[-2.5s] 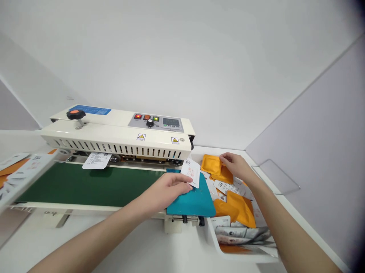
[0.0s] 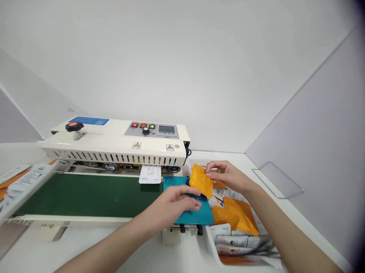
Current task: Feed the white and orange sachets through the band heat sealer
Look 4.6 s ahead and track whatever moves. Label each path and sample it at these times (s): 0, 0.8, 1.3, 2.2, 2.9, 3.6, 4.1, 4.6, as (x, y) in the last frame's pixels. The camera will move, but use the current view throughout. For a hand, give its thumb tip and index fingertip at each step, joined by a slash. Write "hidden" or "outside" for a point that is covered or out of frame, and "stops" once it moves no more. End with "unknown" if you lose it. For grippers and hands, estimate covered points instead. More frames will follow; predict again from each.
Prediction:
orange sachet: (201, 180) (195, 183) (193, 182) (193, 183) (193, 184) (192, 183) (191, 181) (176, 176)
left hand: (199, 200)/(201, 194) (198, 201)/(200, 195) (196, 200)/(199, 193) (197, 200)/(200, 194) (197, 198)/(201, 195) (196, 196)/(198, 192) (189, 190)/(194, 189) (173, 187)/(177, 181)
right hand: (207, 174)/(208, 174) (209, 181)/(203, 169) (210, 174)/(209, 164) (207, 172)/(210, 171) (213, 160)/(213, 165) (212, 162)/(213, 160) (211, 172)/(205, 167) (212, 169)/(211, 169)

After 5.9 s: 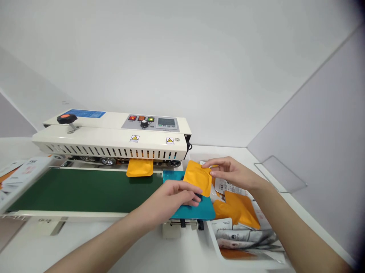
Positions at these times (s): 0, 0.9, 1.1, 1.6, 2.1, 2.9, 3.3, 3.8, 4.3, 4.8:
orange sachet: (198, 178) (183, 174) (185, 174) (185, 174) (184, 175) (186, 173) (183, 171) (172, 173) (72, 167) (72, 167)
left hand: (196, 191)/(204, 194) (193, 188)/(198, 186) (193, 188)/(197, 185) (194, 188)/(197, 185) (194, 187)/(198, 185) (196, 187)/(197, 185) (186, 178)/(191, 179) (177, 183)/(178, 177) (178, 194)/(184, 187) (207, 201)/(210, 194)
right hand: (212, 172)/(202, 168) (207, 182)/(211, 183) (207, 180)/(207, 179) (208, 173)/(204, 167) (215, 162)/(212, 165) (210, 172)/(208, 164) (210, 169)/(210, 161) (211, 164)/(211, 160) (215, 165)/(216, 166) (216, 167)/(214, 165)

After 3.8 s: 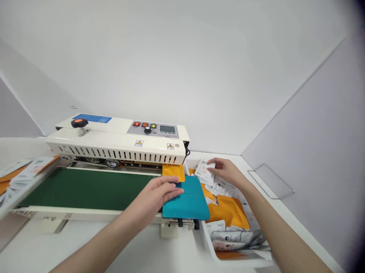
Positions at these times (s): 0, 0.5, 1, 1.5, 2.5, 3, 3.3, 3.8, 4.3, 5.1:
orange sachet: (173, 173) (41, 167) stops
white sachet with red print: (205, 172) (212, 179) (206, 177) (192, 181) (184, 178) (183, 178) (181, 177) (179, 173) (173, 171) (91, 165)
white sachet with red print: hidden hidden hidden (200, 170) (207, 171) (208, 179) (208, 181) (208, 182) (208, 183) (200, 177)
left hand: (176, 183)/(177, 179) (177, 193)/(183, 188) (203, 199)/(206, 195) (188, 190)/(193, 188) (191, 192)/(192, 189) (189, 192)/(189, 188) (189, 193)/(190, 187) (186, 190)/(186, 181) (182, 187)/(181, 177) (191, 194)/(197, 185)
right hand: (208, 169)/(208, 166) (211, 170)/(211, 171) (212, 171)/(210, 169) (205, 170)/(203, 162) (208, 162)/(207, 161) (205, 167)/(203, 170) (203, 170)/(200, 172) (203, 172)/(201, 174) (203, 173)/(201, 174) (209, 175)/(202, 169)

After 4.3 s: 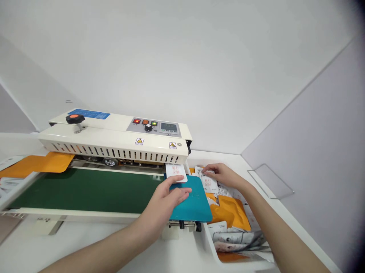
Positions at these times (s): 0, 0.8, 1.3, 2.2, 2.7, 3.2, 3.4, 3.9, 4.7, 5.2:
white sachet with red print: (176, 172) (36, 162) stops
white sachet with red print: (209, 183) (202, 177) (196, 181) (191, 178) (188, 178) (188, 178) (188, 179) (187, 179) (179, 173) (169, 171)
white sachet with black print: hidden hidden hidden hidden hidden (212, 179) (212, 172) (210, 171) (210, 173) (214, 164)
left hand: (184, 188)/(182, 177) (195, 196)/(200, 187) (196, 196)/(202, 196) (194, 197)/(200, 195) (194, 198)/(198, 194) (193, 198)/(198, 194) (193, 197)/(198, 193) (192, 198)/(197, 193) (187, 188)/(187, 181) (185, 195)/(183, 176)
right hand: (204, 172)/(202, 174) (211, 175)/(203, 169) (208, 182)/(197, 174) (204, 167)/(196, 160) (209, 183)/(205, 178) (210, 181)/(206, 177) (210, 171)/(208, 170) (209, 168)/(205, 166) (208, 169)/(204, 169) (215, 158)/(211, 158)

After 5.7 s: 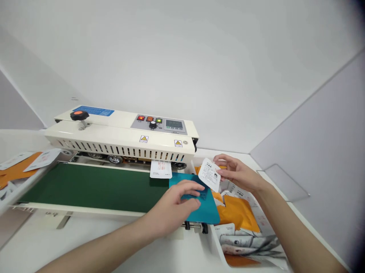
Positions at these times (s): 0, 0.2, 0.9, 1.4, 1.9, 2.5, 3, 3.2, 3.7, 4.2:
white sachet with black print: (210, 174) (202, 180) (196, 178) (194, 178) (194, 178) (192, 178) (192, 177) (190, 177) (188, 173) (180, 170)
white sachet with red print: hidden hidden hidden (221, 182) (223, 171) (220, 170) (219, 173) stops
left hand: (201, 202)/(208, 190) (202, 201)/(208, 195) (199, 195)/(201, 189) (197, 196)/(202, 189) (197, 196)/(201, 189) (197, 195)/(200, 187) (198, 193)/(200, 186) (197, 193)/(199, 185) (194, 188)/(195, 181) (189, 190)/(185, 176)
right hand: (217, 170)/(213, 163) (213, 178)/(205, 171) (217, 167)/(219, 172) (218, 179)/(215, 176) (219, 164)/(218, 165) (217, 167)/(214, 162) (216, 169)/(215, 167) stops

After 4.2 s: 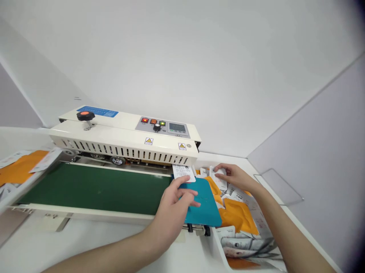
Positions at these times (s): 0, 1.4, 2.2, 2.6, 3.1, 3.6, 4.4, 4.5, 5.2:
white sachet with black print: (184, 173) (58, 158) stops
white sachet with red print: (218, 177) (203, 180) (203, 181) (200, 181) (199, 179) (198, 179) (193, 176) (191, 176) (171, 173)
left hand: (193, 192)/(189, 179) (204, 202)/(210, 197) (204, 201)/(209, 200) (206, 206)/(208, 198) (201, 196)/(205, 193) (200, 194)/(204, 192) (198, 191)/(199, 186) (196, 190)/(196, 184) (183, 195)/(186, 184)
right hand: (215, 174)/(215, 173) (214, 176)/(205, 169) (213, 177)/(205, 170) (209, 180)/(201, 173) (213, 170)/(210, 168) (226, 187)/(217, 182) (220, 170)/(217, 167) (220, 170)/(217, 166) (226, 163)/(220, 157)

